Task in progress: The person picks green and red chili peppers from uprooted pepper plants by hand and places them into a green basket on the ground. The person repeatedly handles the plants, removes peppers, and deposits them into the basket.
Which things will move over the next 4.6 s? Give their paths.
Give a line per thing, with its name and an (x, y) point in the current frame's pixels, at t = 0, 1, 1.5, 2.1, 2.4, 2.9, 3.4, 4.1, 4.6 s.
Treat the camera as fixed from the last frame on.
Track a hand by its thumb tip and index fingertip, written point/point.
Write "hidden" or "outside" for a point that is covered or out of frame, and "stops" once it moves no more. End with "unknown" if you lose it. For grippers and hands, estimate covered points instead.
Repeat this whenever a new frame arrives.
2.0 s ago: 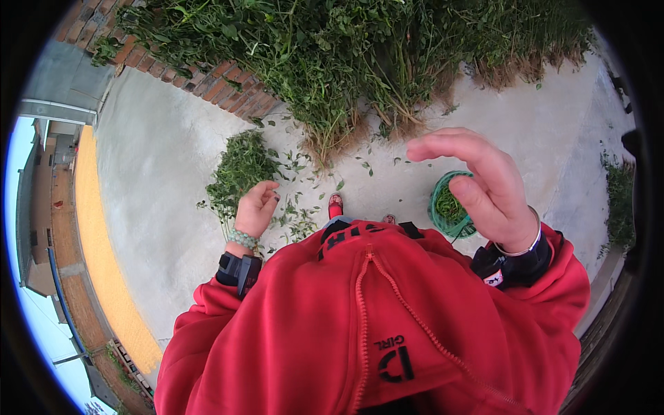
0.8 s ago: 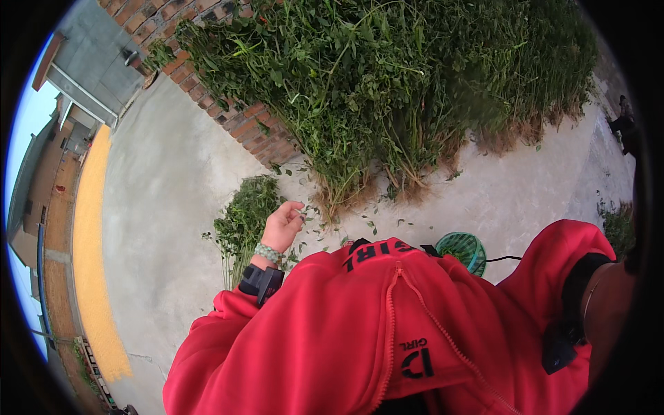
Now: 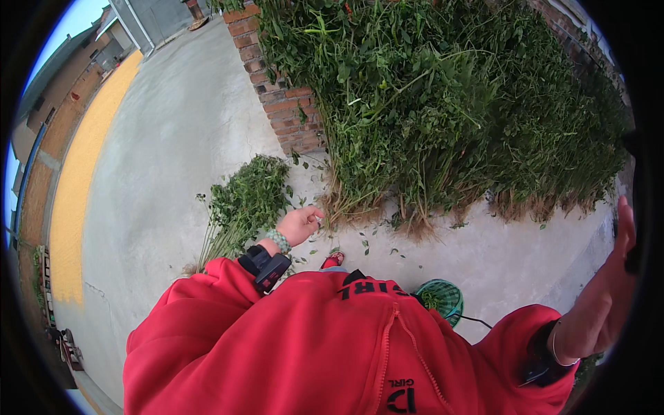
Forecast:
uprooted leafy pepper plant: hidden (342, 186) (319, 181) (289, 205) (256, 235) (184, 251) (184, 215) (194, 157) (172, 145)
left hand: (317, 226)/(320, 217) (341, 213)/(338, 212) (335, 209)/(331, 209) (288, 235)/(281, 231) (246, 262)/(241, 267) (189, 282)/(195, 283) (187, 247)/(197, 256) (194, 178)/(204, 188) (170, 154)/(179, 161)

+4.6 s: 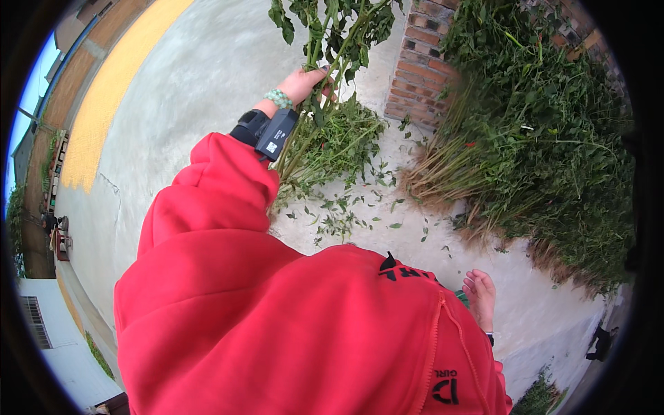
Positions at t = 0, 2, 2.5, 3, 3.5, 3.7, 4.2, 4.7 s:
uprooted pepper plant with green chilies: hidden hidden (437, 158) (435, 165) (448, 147) (456, 145) (444, 149) (450, 162)
left hand: (328, 67)/(331, 81) (427, 165)/(423, 160) (423, 171)/(419, 169) (442, 187)/(438, 186) (439, 169)/(434, 163) (447, 164)/(443, 160) (420, 159)/(416, 151) (431, 179)/(427, 169)
right hand: (478, 277)/(475, 271) (469, 337)/(466, 335) (479, 336)/(477, 333) (464, 349)/(462, 346) (481, 336)/(479, 332) (489, 327)/(487, 323) (462, 268)/(457, 264) (442, 199)/(436, 203)

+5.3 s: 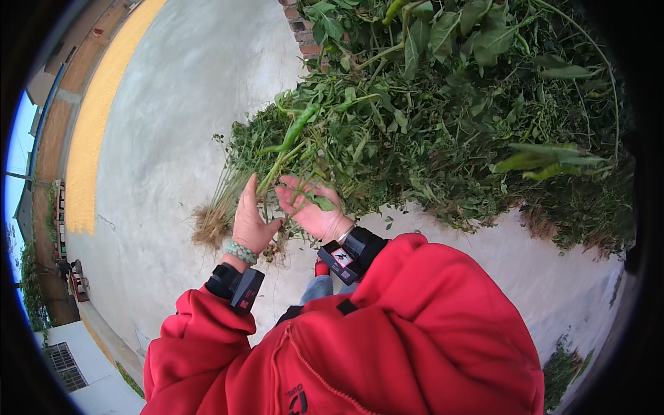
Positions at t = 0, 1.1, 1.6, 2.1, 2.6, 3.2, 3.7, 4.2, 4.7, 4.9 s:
uprooted pepper plant with green chilies: (306, 150) (278, 160) (82, 183) (190, 249) (223, 286) (258, 321) (254, 304) (243, 297) (234, 290) (240, 305)
handful of green chili peppers: hidden hidden hidden hidden hidden (343, 325) (331, 320) (338, 329) (339, 347) (347, 352)
left hand: (279, 219)/(255, 176) (196, 231)/(187, 242) (90, 237)/(106, 251) (175, 283)/(175, 286) (212, 321)/(195, 297) (247, 350)/(227, 326) (223, 330)/(209, 311) (216, 316)/(205, 301) (200, 310)/(191, 296) (207, 319)/(201, 309)
right hand: (311, 182)/(288, 179) (390, 170)/(394, 161) (374, 205)/(371, 186) (209, 316)/(199, 269) (231, 346)/(229, 315) (341, 339)/(356, 318) (317, 328)/(334, 321) (323, 332)/(331, 317) (320, 347)/(322, 338) (330, 351)/(336, 346)

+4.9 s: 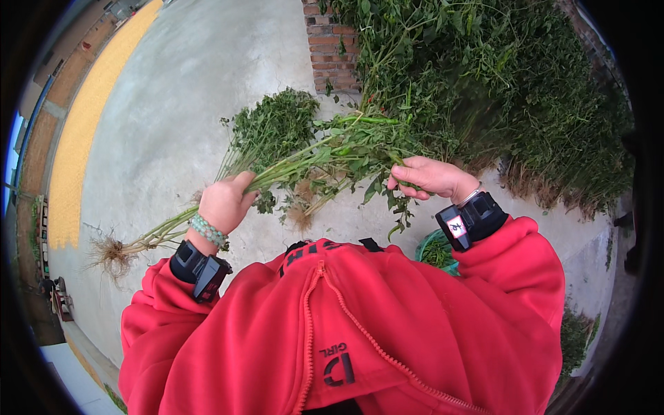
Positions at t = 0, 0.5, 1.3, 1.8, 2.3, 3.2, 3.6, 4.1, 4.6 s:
uprooted pepper plant with green chilies: (296, 164) (284, 162) (281, 183) (254, 172) (263, 176) (239, 144) (187, 109) (176, 102) (183, 108)
handful of green chili peppers: (405, 176) (389, 175) (392, 153) (484, 138) (487, 152) (492, 172) (459, 198) (450, 194) (417, 187)
left hand: (253, 193)/(250, 178) (241, 191)/(239, 179) (212, 210)/(215, 194) (208, 206)/(209, 190) (232, 202)/(226, 188) (202, 193)/(198, 198) (171, 163)/(172, 194) (170, 167)/(173, 199) (177, 165)/(179, 197)
right hand: (393, 168)/(391, 186) (380, 175)/(383, 181) (384, 163)/(399, 155) (483, 109)/(480, 127) (351, 160)/(341, 155) (511, 152)/(503, 162) (473, 173)/(462, 175) (460, 169)/(449, 166) (410, 173)/(404, 174)

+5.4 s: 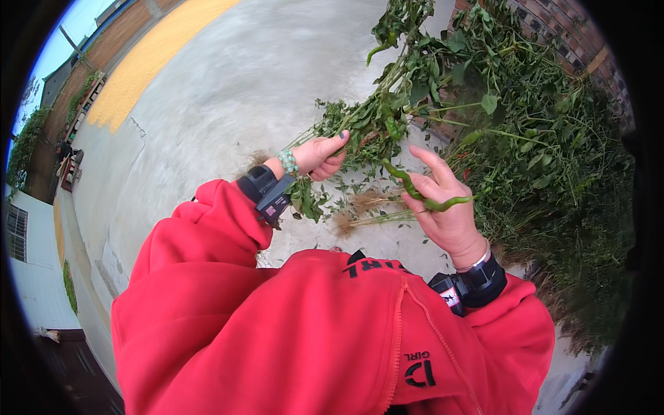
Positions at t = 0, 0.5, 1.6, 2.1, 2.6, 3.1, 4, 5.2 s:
uprooted pepper plant with green chilies: (379, 99) (379, 98) (348, 97) (319, 87) (303, 43) (303, 17) (241, 0) (334, 47)
handful of green chili peppers: (425, 197) (466, 161) (419, 145) (479, 210) (478, 257) (478, 272) (475, 257) (453, 293)
left hand: (347, 130)/(322, 157) (334, 132)/(313, 157) (306, 120)/(291, 139) (274, 120)/(261, 140) (271, 81)/(275, 102) (269, 61)/(271, 82) (229, 52)/(239, 74) (291, 83)/(282, 47)
right hand: (411, 200)/(407, 181) (467, 150)/(456, 152) (409, 140)/(404, 151) (484, 196)/(477, 189) (494, 242)/(488, 234) (496, 261)/(490, 253) (501, 247)/(490, 239) (472, 284)/(461, 277)

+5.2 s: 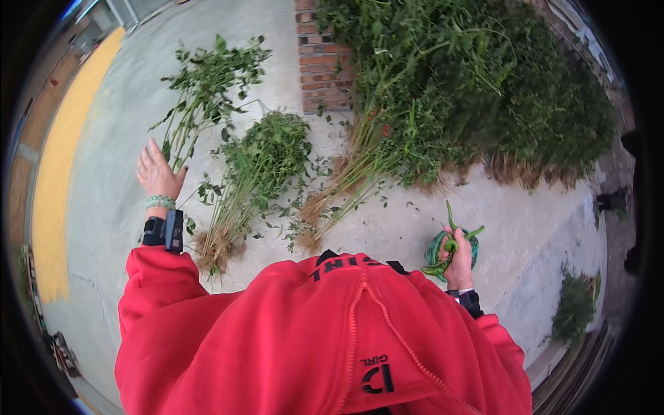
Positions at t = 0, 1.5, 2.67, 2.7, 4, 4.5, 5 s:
uprooted pepper plant with red chili: (363, 182) (363, 182) (363, 182) (363, 182) (361, 199) (334, 226) (326, 243)
single green chili pepper: hidden hidden (413, 131) (416, 129) (441, 175) (385, 169) hidden
left hand: (180, 167)/(149, 139) (331, 244)/(324, 232) (314, 247)/(310, 242) (316, 245)/(312, 240) (348, 171)/(352, 173) (313, 217)/(316, 212) (327, 206)/(333, 205)
right hand: (461, 230)/(447, 230) (449, 247)/(445, 247) (407, 133)/(409, 134) (409, 132)/(411, 134) (427, 173)/(422, 173) (371, 173)/(369, 174) (343, 197)/(334, 188)

